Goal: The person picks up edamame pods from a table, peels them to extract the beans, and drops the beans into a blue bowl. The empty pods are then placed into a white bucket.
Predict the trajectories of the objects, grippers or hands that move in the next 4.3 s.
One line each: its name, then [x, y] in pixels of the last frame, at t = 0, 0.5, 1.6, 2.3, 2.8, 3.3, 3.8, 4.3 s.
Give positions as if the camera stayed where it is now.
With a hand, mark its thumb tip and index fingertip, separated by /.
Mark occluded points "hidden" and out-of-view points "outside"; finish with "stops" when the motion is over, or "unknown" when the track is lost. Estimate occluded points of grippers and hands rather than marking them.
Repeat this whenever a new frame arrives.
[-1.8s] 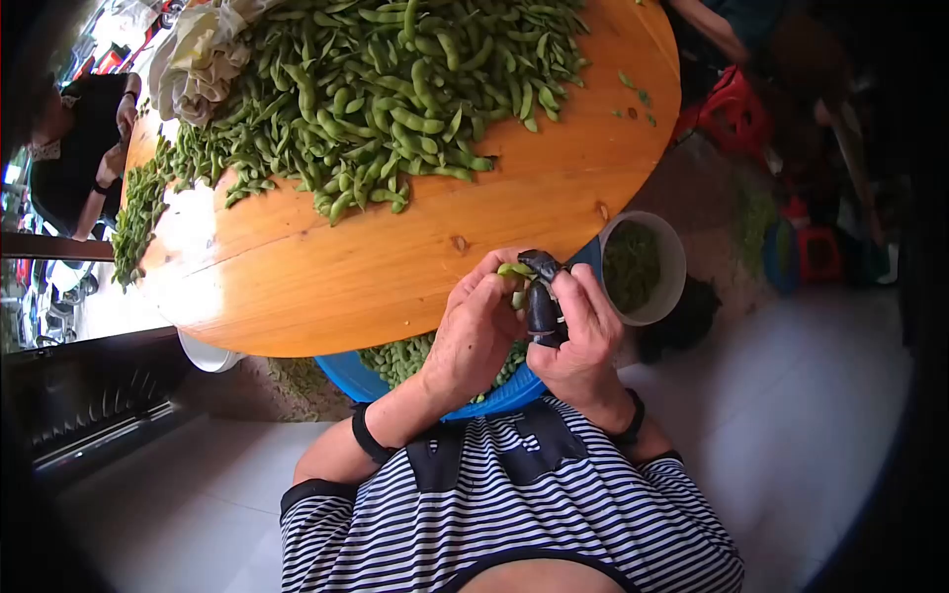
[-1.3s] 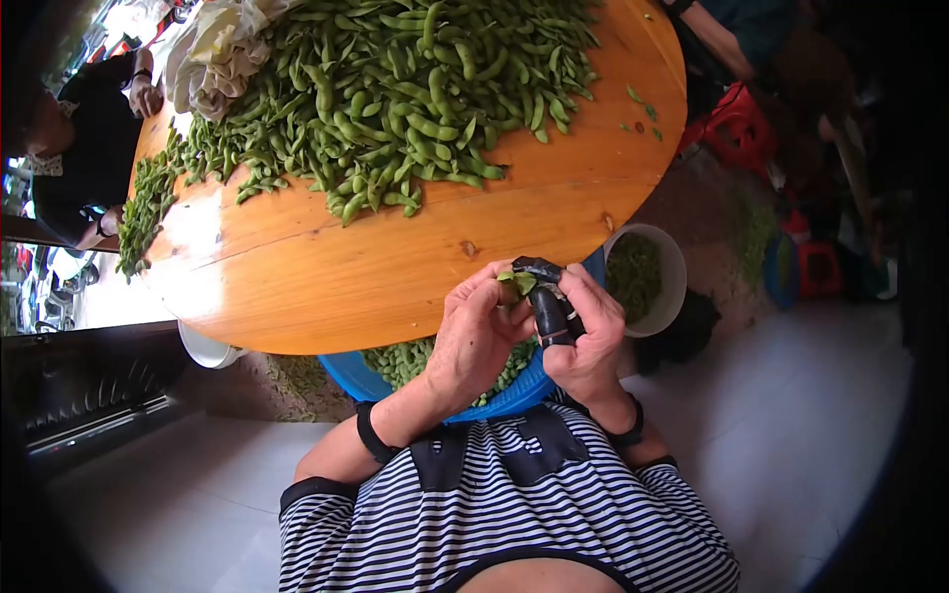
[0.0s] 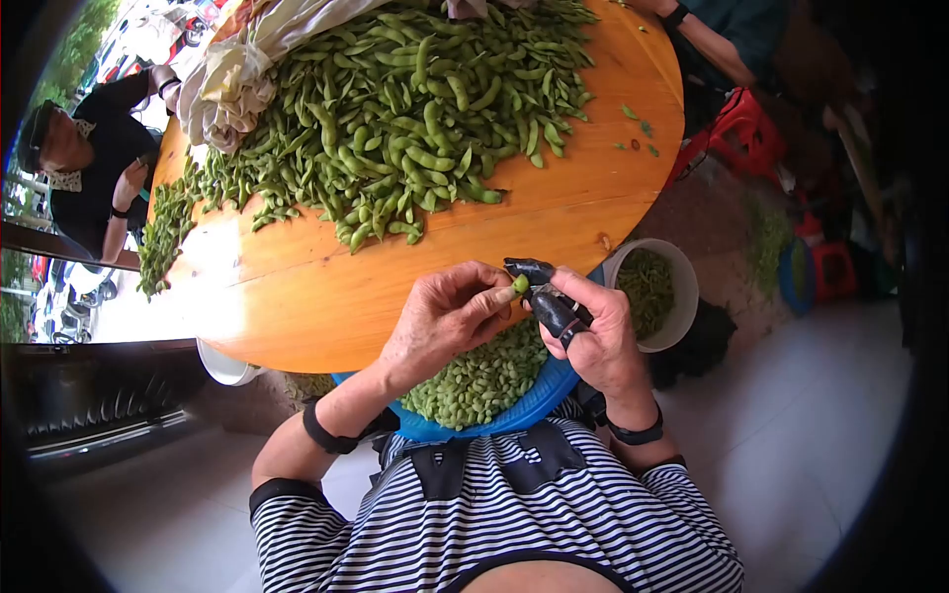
green edamame pod: [519, 285] [519, 305] [505, 295] [652, 283] hidden hidden hidden hidden
green edamame pod: hidden hidden hidden hidden hidden [517, 297] [522, 307] [512, 317]
left hand: [506, 290]/[511, 292] [500, 301]/[508, 304] [503, 306]/[531, 290] [507, 406]/[534, 397] [380, 231]/[399, 210] [504, 315]/[495, 308] [507, 314]/[487, 302] [503, 332]/[491, 295]
right hand: [550, 319]/[528, 288] [566, 315]/[529, 295] [533, 330]/[524, 286] [680, 319]/[673, 287] [649, 308]/[642, 267] [553, 336]/[517, 318] [555, 341]/[531, 324] [553, 349]/[533, 317]

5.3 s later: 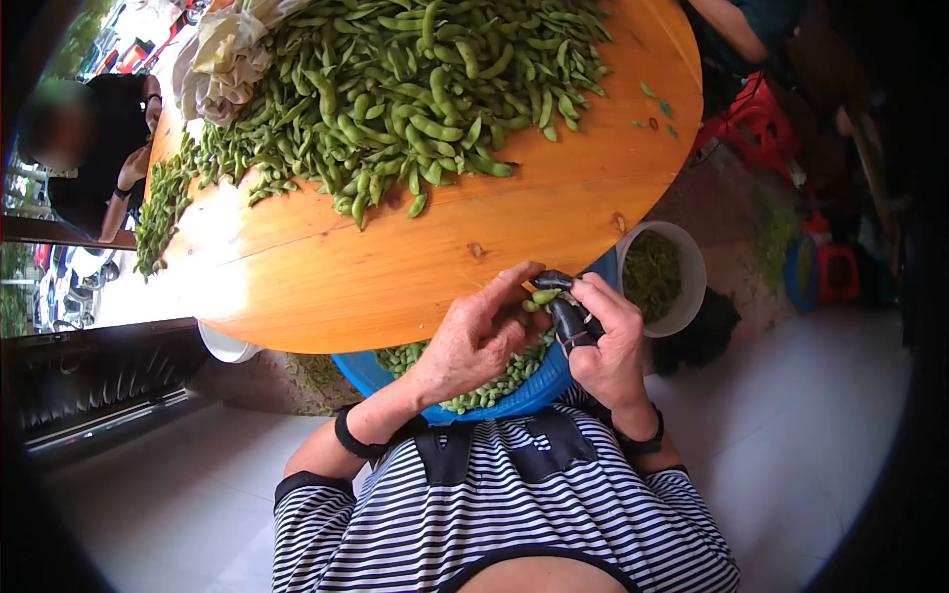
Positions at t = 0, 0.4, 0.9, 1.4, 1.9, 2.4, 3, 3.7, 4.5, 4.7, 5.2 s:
green edamame pod: [541, 298] [620, 298] hidden hidden hidden hidden hidden hidden hidden hidden hidden
green edamame pod: [418, 205] [418, 205] [471, 241] [522, 279] [522, 288] [524, 287] [516, 303] [503, 295] hidden hidden hidden
left hand: [514, 330]/[537, 268] [463, 392]/[507, 395] [417, 222]/[417, 209] [515, 286]/[514, 289] [514, 294]/[512, 299] [513, 299]/[511, 283] [502, 289]/[507, 317] [496, 292]/[500, 284] [401, 169]/[423, 141] [406, 146]/[428, 118] [505, 271]/[498, 259]
right hand: [580, 329]/[568, 286] [649, 339]/[631, 310] [673, 306]/[668, 263] [554, 317]/[533, 281] [560, 312]/[537, 283] [553, 318]/[534, 296] [563, 326]/[528, 310] [537, 332]/[532, 289] [716, 303]/[720, 259] [697, 295]/[700, 250] [569, 296]/[539, 274]

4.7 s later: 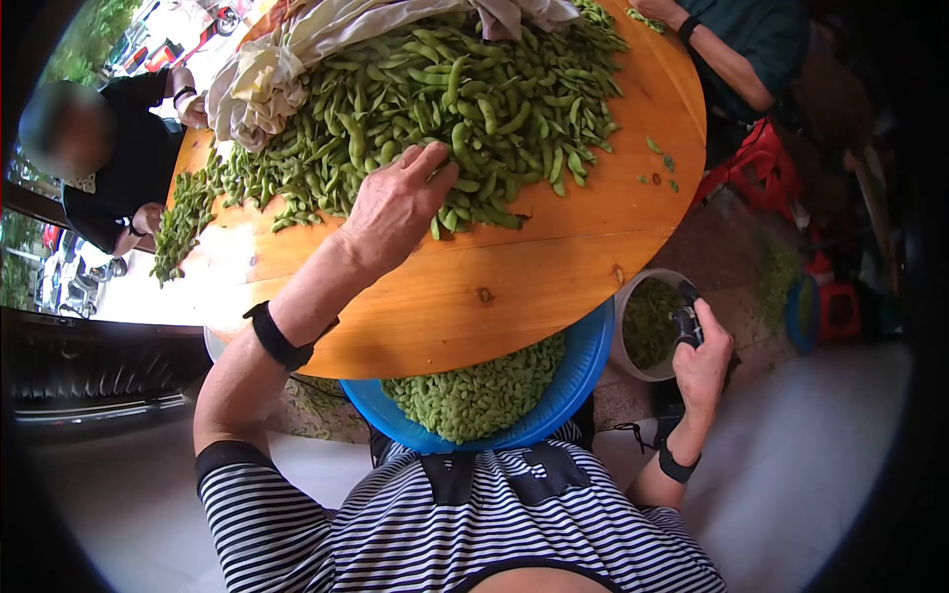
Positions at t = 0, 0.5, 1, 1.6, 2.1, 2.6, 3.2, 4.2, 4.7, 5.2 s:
green edamame pod: hidden [527, 291] [533, 309] [540, 316] [532, 334] [524, 320] [521, 323] [521, 325] [524, 317] [704, 295]
left hand: [428, 195]/[450, 170] [511, 316]/[505, 305] [518, 324]/[511, 320] [550, 327]/[528, 319] [528, 342]/[519, 335] [514, 316]/[546, 308] [507, 324]/[535, 304] [508, 318]/[537, 318] [515, 321]/[539, 310] [451, 316]/[480, 303]
right hand: [689, 341]/[693, 299] [567, 341]/[541, 320] [567, 342]/[547, 332] [577, 357]/[558, 315] [571, 367]/[556, 332] [556, 369]/[550, 323] [544, 363]/[545, 318] [552, 368]/[541, 325] [557, 360]/[542, 317] [719, 340]/[733, 301]

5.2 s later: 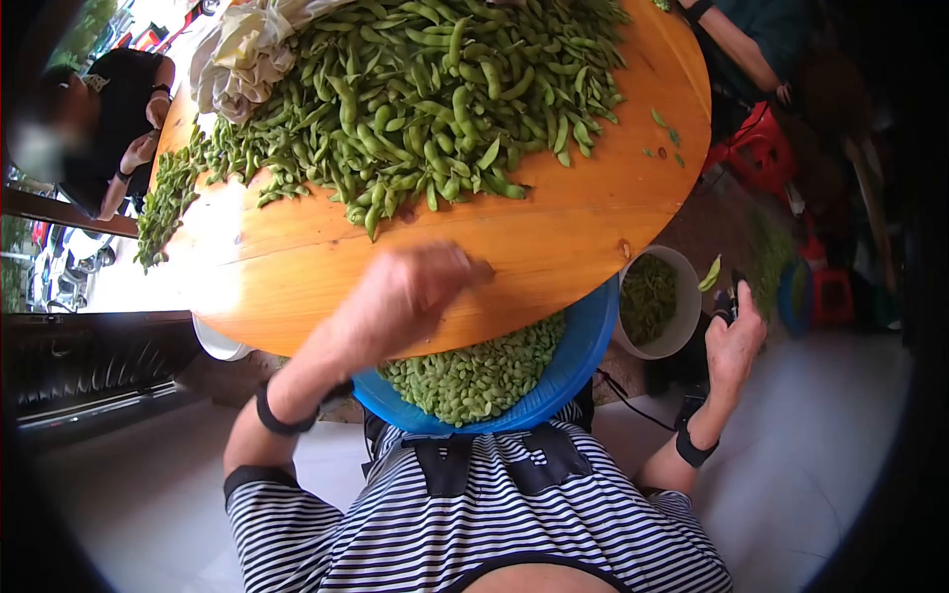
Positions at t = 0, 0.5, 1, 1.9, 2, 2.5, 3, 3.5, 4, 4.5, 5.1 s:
green edamame pod: hidden hidden [534, 290] [539, 311] [544, 305] [539, 292] [560, 313] hidden hidden hidden hidden
left hand: [453, 292]/[484, 277] [417, 196]/[424, 181] [526, 307]/[527, 299] [541, 324]/[535, 320] [541, 316]/[540, 319] [540, 294]/[553, 294] [546, 323]/[567, 321] [436, 175]/[441, 164] [471, 208]/[477, 196] [531, 298]/[537, 307] [539, 317]/[540, 323]
right hand: [725, 322]/[739, 282] [671, 324]/[664, 276] [575, 322]/[546, 296] [567, 341]/[552, 310] [569, 338]/[557, 307] [570, 334]/[568, 291] [596, 338]/[578, 309] [701, 328]/[704, 287] [643, 328]/[622, 277] [581, 340]/[557, 297] [581, 341]/[557, 313]

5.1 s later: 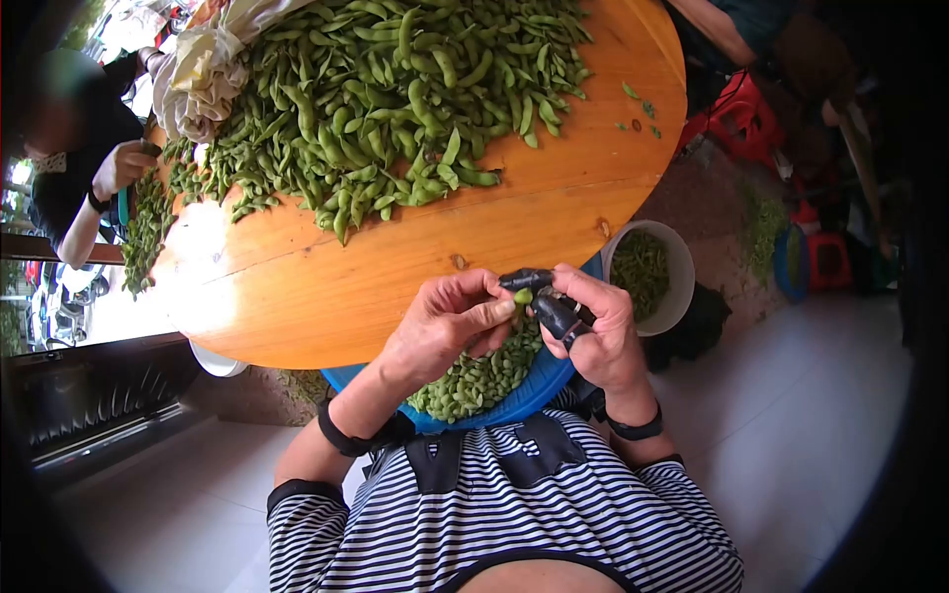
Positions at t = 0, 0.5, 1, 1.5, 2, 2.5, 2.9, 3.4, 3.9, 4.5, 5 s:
green edamame pod: [522, 296] [511, 298] [518, 299] [514, 290] [511, 297] [507, 295] [501, 296] [653, 302] hidden hidden hidden
left hand: [513, 308]/[515, 314] [511, 304]/[511, 306] [507, 310]/[524, 311] [515, 298]/[531, 278] [500, 300]/[521, 323] [476, 293]/[499, 284] [475, 299]/[492, 297] [438, 322]/[469, 308] [416, 226]/[420, 212] [425, 251]/[435, 243] [477, 311]/[481, 302]
right hand: [561, 329]/[532, 302] [536, 334]/[528, 292] [548, 337]/[525, 311] [538, 312]/[537, 277] [550, 316]/[522, 295] [550, 317]/[521, 300] [539, 321]/[524, 300] [717, 314]/[704, 276] [615, 315]/[587, 273] [569, 319]/[533, 286] [539, 331]/[513, 292]

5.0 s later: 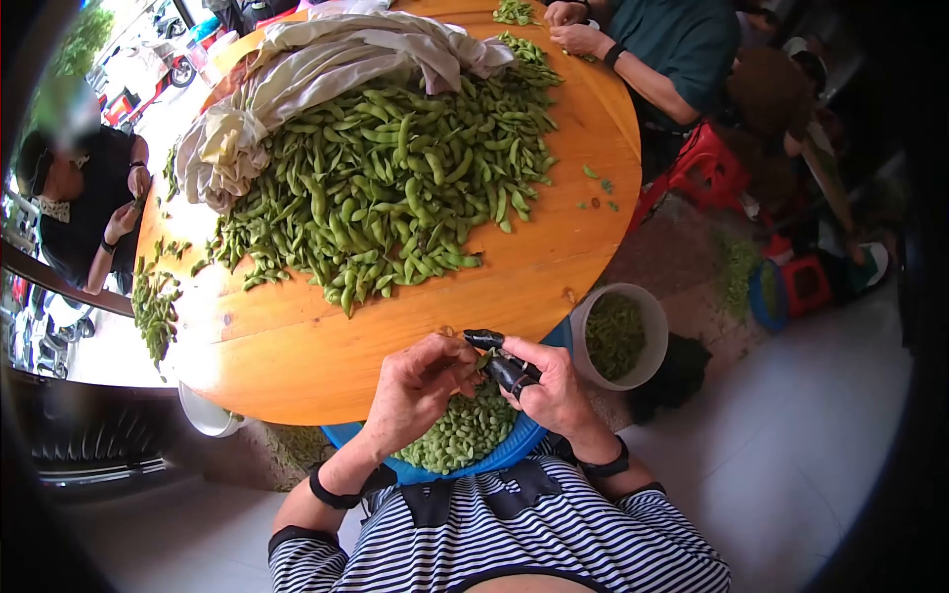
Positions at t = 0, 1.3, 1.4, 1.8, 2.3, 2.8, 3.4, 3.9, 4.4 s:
left hand: [467, 368]/[470, 361] [466, 372]/[468, 335] [469, 371]/[470, 336] [463, 376]/[471, 364] [482, 404]/[484, 363] [398, 270]/[411, 262] [476, 345]/[475, 345] [477, 349]/[480, 356] [492, 356]/[482, 373]
right hand: [518, 382]/[495, 352] [512, 378]/[492, 359] [514, 379]/[495, 354] [513, 390]/[495, 369] [532, 386]/[515, 359] [650, 340]/[654, 298] [518, 372]/[492, 335] [522, 369]/[494, 347] [516, 382]/[502, 344]

